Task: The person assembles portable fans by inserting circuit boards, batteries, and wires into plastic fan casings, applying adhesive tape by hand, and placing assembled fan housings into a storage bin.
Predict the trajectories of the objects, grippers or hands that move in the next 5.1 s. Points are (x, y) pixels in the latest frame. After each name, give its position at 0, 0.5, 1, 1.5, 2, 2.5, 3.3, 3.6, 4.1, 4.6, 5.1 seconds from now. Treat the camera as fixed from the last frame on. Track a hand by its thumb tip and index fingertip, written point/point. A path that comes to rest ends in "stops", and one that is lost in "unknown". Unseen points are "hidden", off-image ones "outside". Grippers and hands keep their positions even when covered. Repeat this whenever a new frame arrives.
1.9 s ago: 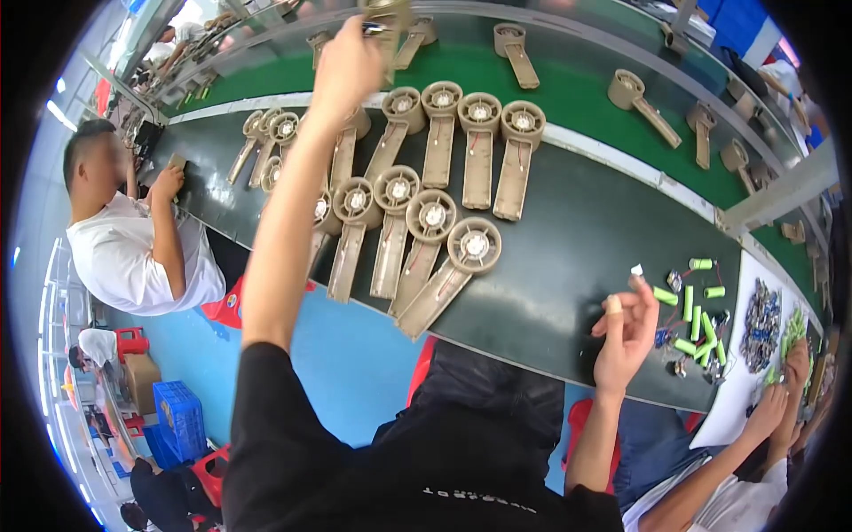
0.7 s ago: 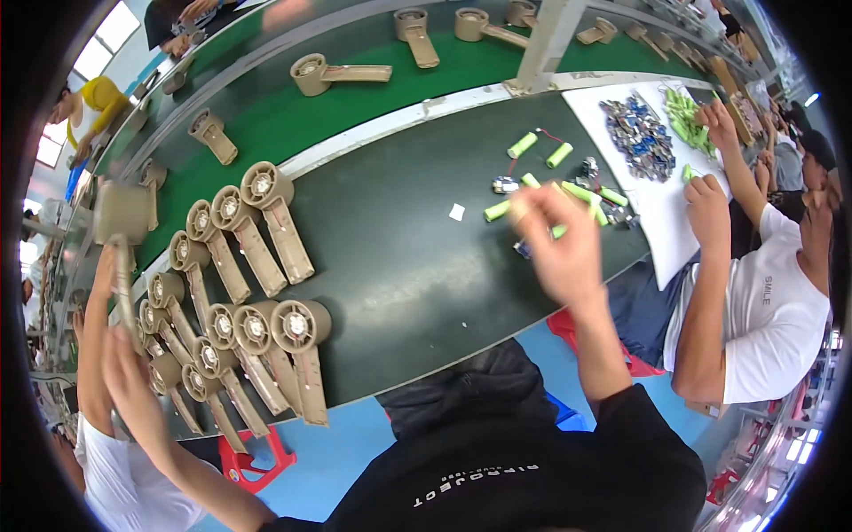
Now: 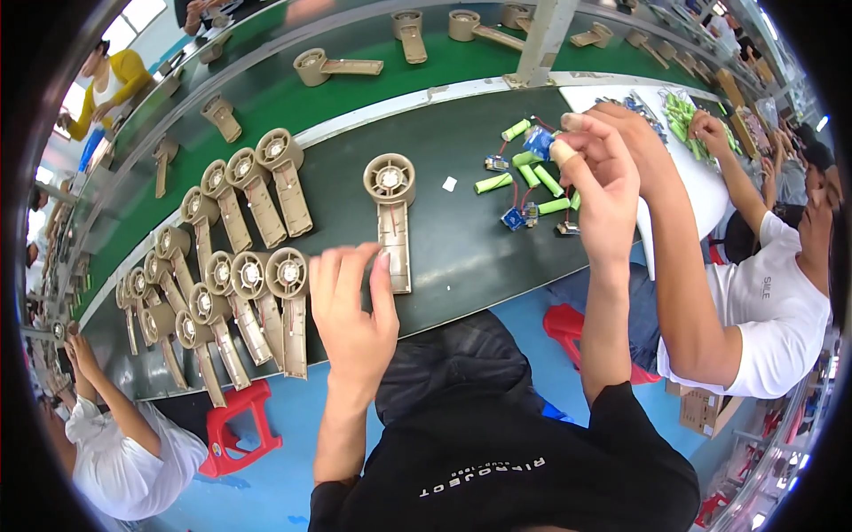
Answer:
beige fan casing: (391, 213) (391, 213) (391, 213) (391, 213) (391, 213) (391, 213) (317, 200) (142, 180) (139, 189) stops
beige fan casing: (164, 162) (164, 162) (164, 162) (164, 162) (164, 162) (164, 162) (164, 162) (145, 186) (130, 206) (120, 191) (402, 214)
green battery with circuit board: (534, 148) (364, 293) (369, 260) (374, 232) (389, 234) (393, 232) (320, 214) (149, 212) (140, 229) stops
left hand: (380, 263)/(373, 245) (346, 296)/(332, 276) (393, 241)/(384, 246) (382, 246)/(368, 212) (389, 244)/(383, 218) (391, 244)/(385, 218) (312, 230)/(298, 195) (141, 191)/(138, 184) (138, 226)/(137, 237) (103, 264)/(104, 259) (389, 277)/(391, 282)
right hand: (557, 151)/(561, 121) (426, 243)/(416, 219) (411, 222)/(397, 210) (405, 233)/(405, 226) (404, 227)/(402, 221) (406, 226)/(404, 216) (452, 193)/(451, 161) (445, 205)/(444, 172) (450, 214)/(450, 189) (466, 183)/(467, 168) (501, 159)/(508, 147)

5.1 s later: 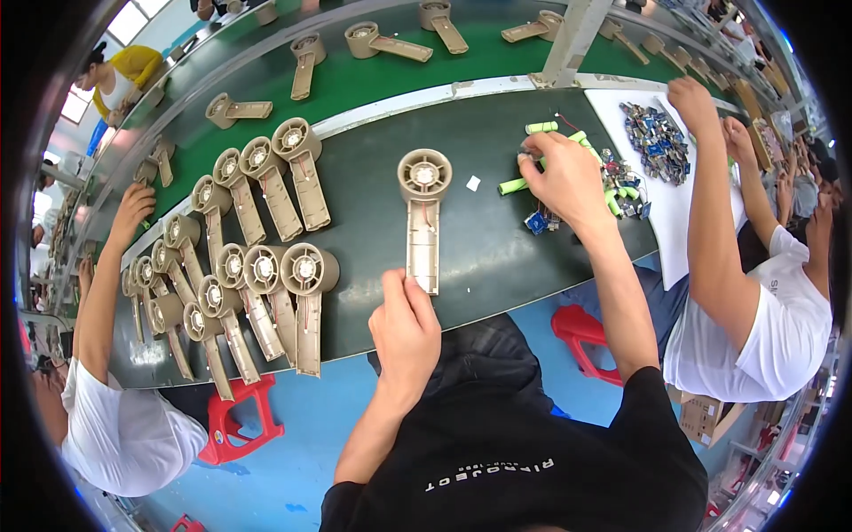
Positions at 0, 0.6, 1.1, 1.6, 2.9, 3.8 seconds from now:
beige fan casing: (423, 213) (433, 210) (433, 210) (433, 210) (433, 210) (149, 177)
green battery with circuit board: (541, 130) (465, 223) (440, 228) (422, 230) (424, 227) (152, 205)
left hand: (408, 277)/(409, 282) (448, 242)/(448, 204) (438, 242)/(428, 238) (416, 234)/(414, 214) (417, 241)/(417, 212) (141, 189)/(136, 188)
right hand: (525, 160)/(532, 148) (492, 199)/(485, 188) (459, 220)/(450, 211) (436, 230)/(433, 222) (439, 222)/(432, 213) (483, 209)/(482, 181)

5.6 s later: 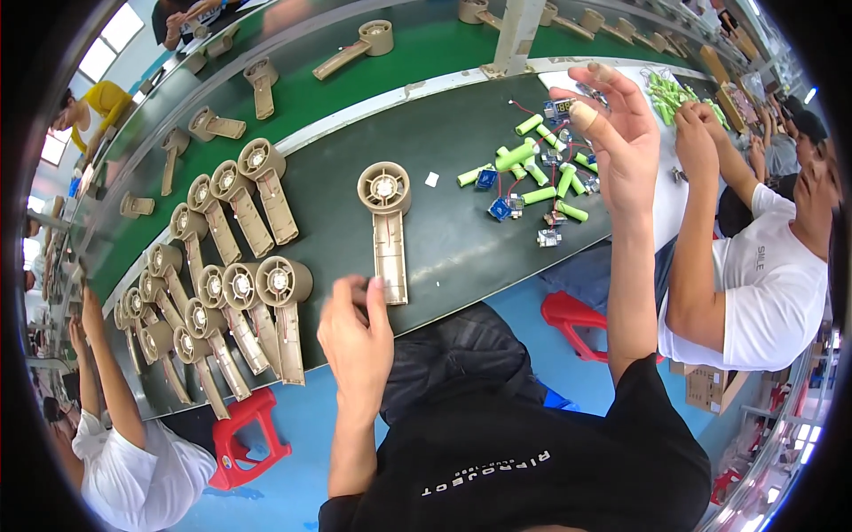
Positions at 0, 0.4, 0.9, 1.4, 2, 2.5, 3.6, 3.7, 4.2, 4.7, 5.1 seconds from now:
beige fan casing: (386, 223) (386, 223) (386, 223) (386, 223) (386, 223) (386, 223) (386, 223) (386, 223) (386, 223) (374, 227) (143, 192)
green battery with circuit board: (543, 130) (370, 235) (376, 253) (363, 235) (384, 231) (385, 229) (381, 232) (385, 232) (386, 238) (386, 238) (159, 244)
left hand: (373, 286)/(371, 290) (364, 245)/(352, 193) (383, 251)/(378, 246) (368, 248)/(360, 224) (382, 246)/(375, 218) (379, 244)/(375, 216) (374, 245)/(373, 220) (376, 248)/(374, 221) (376, 253)/(376, 225) (396, 254)/(377, 223) (152, 205)/(140, 192)
right hand: (571, 117)/(579, 71) (424, 225)/(403, 178) (405, 242)/(391, 231) (396, 227)/(396, 222) (395, 227)/(395, 227) (398, 225)/(398, 219) (400, 230)/(391, 217) (402, 227)/(394, 219) (398, 228)/(393, 220) (421, 230)/(425, 198) (431, 219)/(433, 186)

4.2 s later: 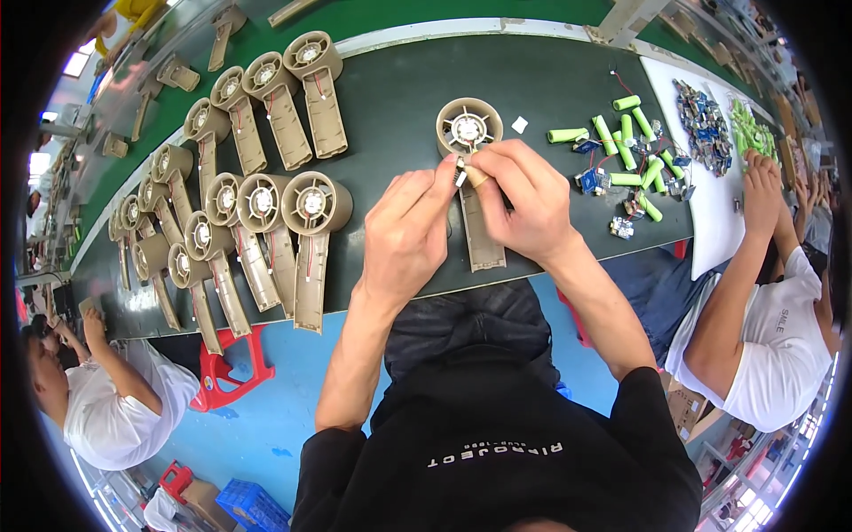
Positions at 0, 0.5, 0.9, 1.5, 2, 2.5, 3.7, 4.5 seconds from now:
beige fan casing: (474, 166) (466, 159) (161, 77) (153, 105) (137, 125) (137, 125) hidden hidden
beige fan casing: hidden hidden (142, 86) (142, 86) (142, 81) (113, 77) hidden hidden
beige fan casing: hidden outside outside outside (284, 9) outside hidden hidden
bunch of beige fan casings: (249, 243) (249, 243) (249, 243) (249, 243) (249, 243) (249, 243) (261, 264) (597, 430)
green battery with circuit board: (461, 176) (460, 175) (168, 142) (164, 145) hidden hidden hidden hidden
left hand: (443, 189)/(455, 158) (466, 197)/(454, 155) (166, 96)/(155, 82) (148, 118)/(144, 111) (167, 98)/(163, 104) (167, 93)/(158, 108) (288, 299)/(252, 278) (561, 427)/(576, 403)
right hand: (477, 167)/(477, 158) (500, 177)/(513, 143) (511, 167)/(520, 132) (509, 127)/(506, 126) (257, 15)/(286, 42) outside (306, 268)/(332, 222) (562, 438)/(565, 454)

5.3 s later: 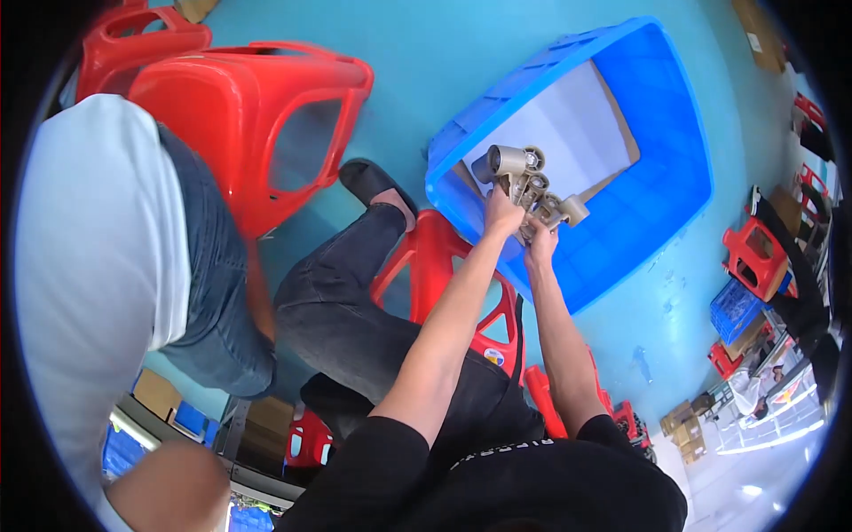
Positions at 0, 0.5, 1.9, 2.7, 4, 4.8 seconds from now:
bunch of beige fan casings: (528, 186) (507, 169) hidden hidden hidden hidden
green battery with circuit board: hidden hidden (297, 531) outside outside outside
left hand: (515, 204)/(505, 183) (530, 242)/(522, 228) outside outside (377, 531)/outside (377, 530)/outside
right hand: (528, 217)/(541, 206) (510, 214)/(517, 206) (284, 514)/(277, 512) outside (365, 531)/(364, 531) outside

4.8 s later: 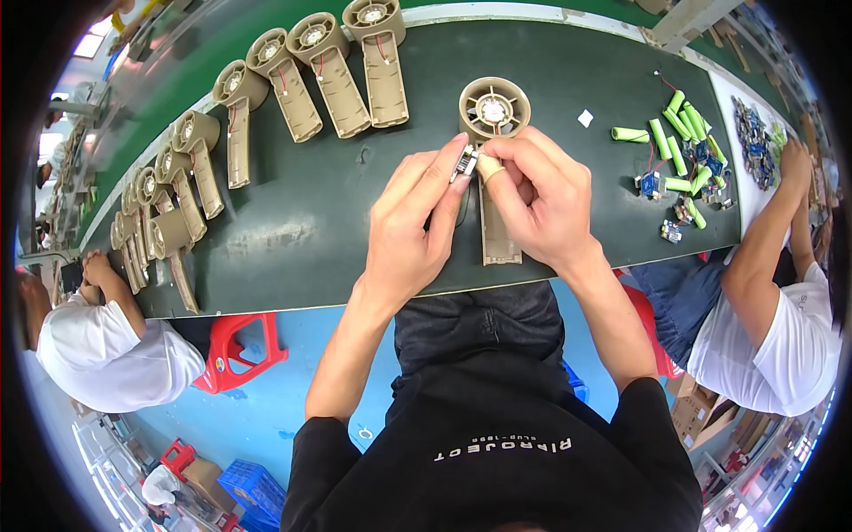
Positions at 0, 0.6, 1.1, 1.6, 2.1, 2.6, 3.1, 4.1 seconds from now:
beige fan casing: (497, 153) (497, 153) (492, 144) (204, 25) (199, 30) (194, 37) (187, 45) (187, 45)
beige fan casing: hidden hidden hidden outside outside outside (454, 181) (455, 184)
green battery with circuit board: (465, 164) (468, 168) (462, 162) (191, 63) (186, 68) (178, 75) (168, 86) (168, 86)
green battery with circuit board: hidden hidden hidden hidden hidden (696, 177) (595, 113) (485, 100)
left hand: (455, 181)/(466, 138) (454, 181)/(471, 146) (465, 185)/(461, 140) (199, 36)/(191, 26) (236, 5)/(216, 6) outside (449, 181)/(428, 105) (436, 176)/(407, 101)
right hand: (489, 160)/(490, 153) (493, 163)/(490, 153) (486, 163)/(481, 146) (541, 162)/(550, 123) (520, 170)/(524, 136) (704, 160)/(714, 161) (678, 124)/(674, 109) (477, 85)/(481, 67)

